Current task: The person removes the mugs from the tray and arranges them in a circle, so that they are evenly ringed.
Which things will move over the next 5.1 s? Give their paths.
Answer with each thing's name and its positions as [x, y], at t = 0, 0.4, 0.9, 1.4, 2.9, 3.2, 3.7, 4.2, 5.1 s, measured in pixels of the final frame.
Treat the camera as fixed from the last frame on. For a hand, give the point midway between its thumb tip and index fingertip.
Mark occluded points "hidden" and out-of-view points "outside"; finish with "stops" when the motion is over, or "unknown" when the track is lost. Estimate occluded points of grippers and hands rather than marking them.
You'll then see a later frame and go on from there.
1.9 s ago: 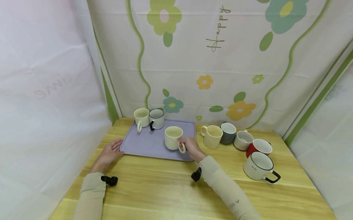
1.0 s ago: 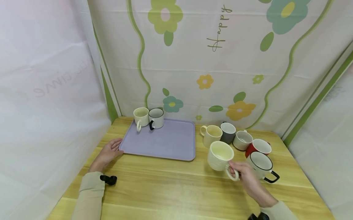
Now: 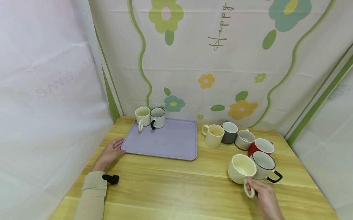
white mug with black rim and handle: [158, 118] [158, 118] [158, 118] [158, 118] [157, 118] [155, 126] [165, 132] [196, 150] [221, 163]
right hand: [248, 182] [248, 183] [254, 181] [213, 158] [150, 128] [151, 133] [159, 140] [187, 160] [210, 173]

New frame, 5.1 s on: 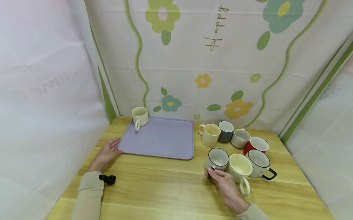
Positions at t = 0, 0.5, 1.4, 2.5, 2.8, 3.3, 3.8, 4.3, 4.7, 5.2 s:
small cream mug with ring handle: [140, 116] [140, 116] [140, 116] [140, 116] [140, 116] [139, 122] [144, 133] [177, 136] [197, 139] [204, 144]
right hand: [207, 172] [208, 172] [186, 149] [141, 124] [133, 128] [133, 133] [138, 141] [162, 142] [180, 142] [188, 146]

